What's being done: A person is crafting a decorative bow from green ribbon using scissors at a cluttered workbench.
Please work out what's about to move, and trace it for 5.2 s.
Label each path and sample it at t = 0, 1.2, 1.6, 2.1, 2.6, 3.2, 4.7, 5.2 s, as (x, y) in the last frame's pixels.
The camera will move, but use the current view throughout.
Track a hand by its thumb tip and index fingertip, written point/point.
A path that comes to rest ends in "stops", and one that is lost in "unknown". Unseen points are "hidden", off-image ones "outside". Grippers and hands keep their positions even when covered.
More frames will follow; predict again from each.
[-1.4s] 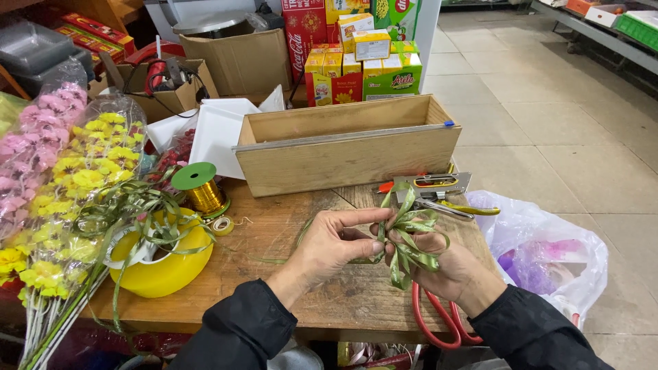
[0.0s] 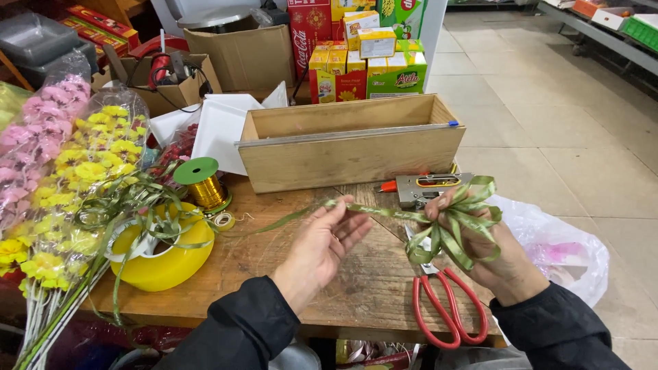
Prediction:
green ribbon bow: (455, 223) (417, 237) (413, 236) (410, 244) (420, 246) (424, 232) (409, 235) (409, 236)
left hand: (343, 203)/(352, 203) (387, 246)/(387, 210) (391, 248)/(389, 210) (377, 248)/(389, 213) (361, 242)/(373, 232) (361, 250)/(371, 233) (386, 244)/(394, 203) (389, 244)/(397, 204)
right hand: (437, 208)/(441, 203) (403, 225)/(396, 219) (399, 230)/(389, 228) (397, 238)/(392, 228) (431, 226)/(415, 232) (435, 232)/(419, 223) (400, 236)/(388, 224) (398, 234)/(389, 227)

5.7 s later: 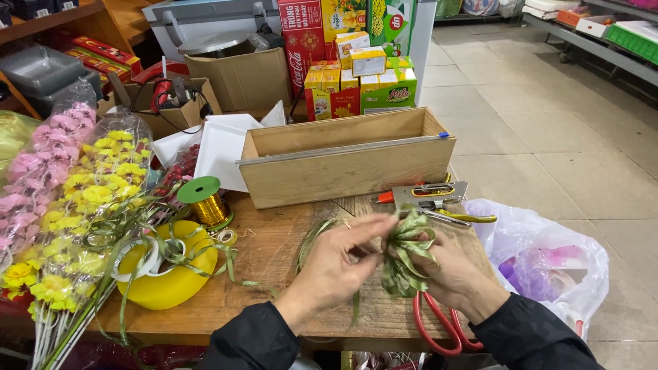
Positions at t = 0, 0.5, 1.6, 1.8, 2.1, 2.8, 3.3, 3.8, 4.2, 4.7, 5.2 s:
green ribbon bow: (406, 252) (434, 219) (414, 248) (410, 250) (407, 250) (403, 249) (397, 255) (414, 236) (427, 251) (415, 248) (404, 249)
left hand: (373, 256)/(394, 222) (378, 231)/(401, 245) (371, 251)/(371, 221) (379, 256)/(378, 223) (383, 257)/(381, 223) (382, 257)/(379, 224) (362, 238)/(370, 217) (359, 267)/(369, 245) (361, 249)/(366, 220) (369, 258)/(372, 218) (376, 257)/(378, 215)
right hand: (395, 244)/(390, 237) (415, 205)/(419, 201) (393, 240)/(388, 228) (390, 243)/(381, 238) (392, 248)/(383, 239) (379, 254)/(382, 236) (420, 236)/(397, 236) (429, 226)/(417, 222) (408, 247)/(399, 233) (395, 243)/(389, 231) (389, 246)/(379, 239)

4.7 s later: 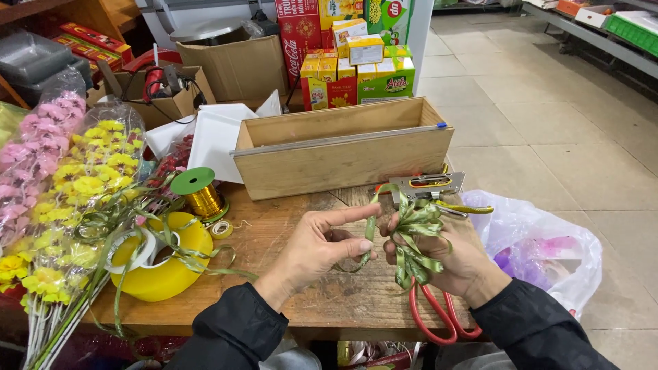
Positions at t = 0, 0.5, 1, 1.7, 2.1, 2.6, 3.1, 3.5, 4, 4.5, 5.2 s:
green ribbon bow: (415, 238) (404, 239) (404, 240) (406, 241) (402, 241) (401, 241) (397, 240) (399, 240) (398, 243) (410, 233) (434, 222)
left hand: (369, 248)/(372, 208) (376, 248)/(378, 205) (378, 248)/(378, 206) (377, 248)/(379, 206) (376, 249)/(379, 207) (372, 248)/(376, 211) (367, 248)/(377, 208) (362, 248)/(387, 211) (355, 248)/(378, 203) (346, 237)/(352, 203) (304, 198)/(315, 198)
right hand: (395, 233)/(389, 221) (389, 237)/(378, 230) (385, 238)/(377, 226) (387, 239)/(381, 225) (383, 240)/(376, 227) (384, 243)/(379, 227) (377, 235)/(386, 222) (388, 239)/(383, 229) (388, 242)/(384, 232) (397, 228)/(394, 216) (421, 219)/(420, 205)

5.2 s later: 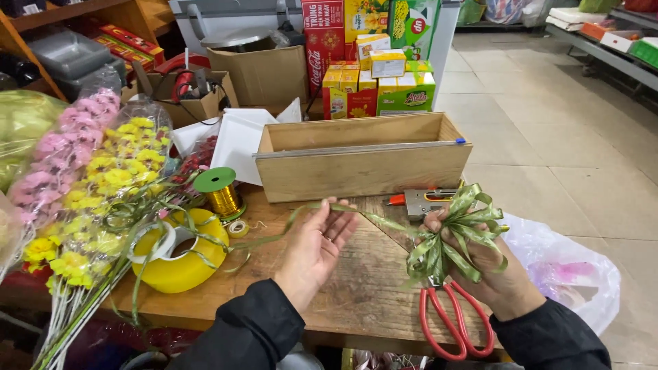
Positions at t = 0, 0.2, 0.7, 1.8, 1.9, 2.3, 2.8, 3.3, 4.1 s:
green ribbon bow: (453, 234) (455, 236) (455, 238) (422, 248) (424, 248) (427, 250) (420, 252) (420, 252) (401, 243)
left hand: (325, 203)/(336, 203) (321, 197)/(333, 189) (340, 221)/(349, 214) (357, 227)/(340, 232) (359, 228)/(351, 229) (379, 246)/(381, 228) (392, 259)/(399, 231) (393, 260)/(400, 227) (397, 254)/(381, 241)
right hand: (442, 230)/(441, 217) (438, 235)/(437, 219) (437, 234)/(438, 222) (412, 242)/(409, 230) (411, 241)/(408, 232) (410, 245)/(409, 234) (412, 251)/(398, 243) (415, 251)/(397, 240) (400, 254)/(400, 237)

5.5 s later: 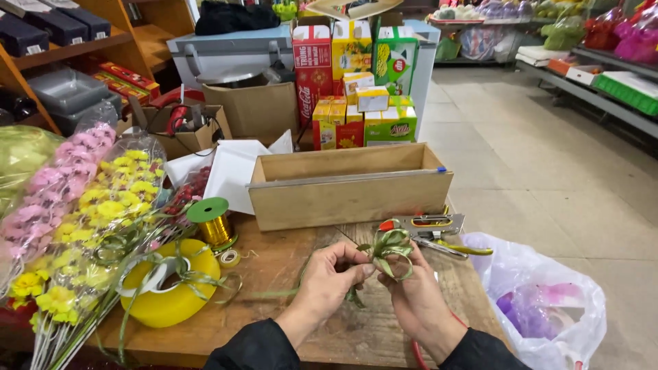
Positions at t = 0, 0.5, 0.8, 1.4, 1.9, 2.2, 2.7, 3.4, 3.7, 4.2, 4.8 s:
green ribbon bow: (385, 257) (377, 259) (298, 240) (271, 243) (313, 252) (330, 253) (333, 241) (350, 244) (361, 244) (368, 250) (375, 254)
thin green tie strip: hidden hidden (322, 254) (306, 272) (321, 270) (336, 267) (351, 257) hidden hidden hidden hidden
left hand: (375, 268)/(366, 266) (365, 260)/(363, 263) (298, 238)/(294, 234) (270, 243)/(265, 241) (310, 248)/(305, 244) (333, 251)/(327, 245) (338, 241)/(331, 237) (350, 248)/(344, 244) (361, 249)/(353, 243) (368, 260)/(361, 251) (369, 259)/(363, 250)
right hand: (382, 266)/(391, 244) (375, 260)/(386, 246) (345, 263)/(344, 250) (312, 265)/(312, 256) (324, 269)/(317, 254) (342, 270)/(335, 248) (363, 270)/(362, 255) (362, 241)/(360, 237) (360, 249)/(365, 250) (368, 260)/(371, 253) (368, 260)/(374, 251)

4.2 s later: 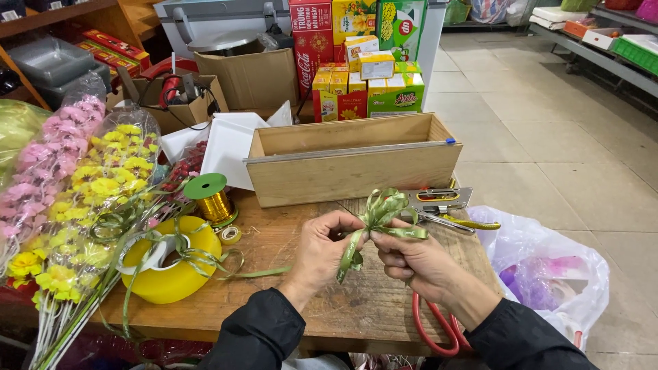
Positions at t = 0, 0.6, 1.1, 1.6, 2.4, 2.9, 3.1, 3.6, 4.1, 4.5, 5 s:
green ribbon bow: (372, 226) (379, 230) (375, 232) (371, 237) (379, 278) (368, 336) (366, 328) (372, 342) (374, 346) (369, 337) (374, 330)
left hand: (372, 236)/(365, 227) (373, 235)/(367, 226) (369, 228)/(366, 228) (370, 230)/(362, 228) (366, 263)/(371, 255) (370, 306)/(359, 296) (367, 303)/(366, 297) (368, 320)/(367, 313) (369, 323)/(369, 315) (365, 314)/(364, 306) (369, 308)/(368, 299)
right hand: (372, 236)/(375, 229) (372, 236)/(378, 226) (372, 235)/(377, 226) (373, 233)/(375, 219) (378, 245)/(366, 243) (366, 303)/(367, 302) (367, 280)/(366, 276) (383, 273)/(382, 278) (381, 278)/(384, 272) (380, 299)/(368, 284) (383, 295)/(374, 284)

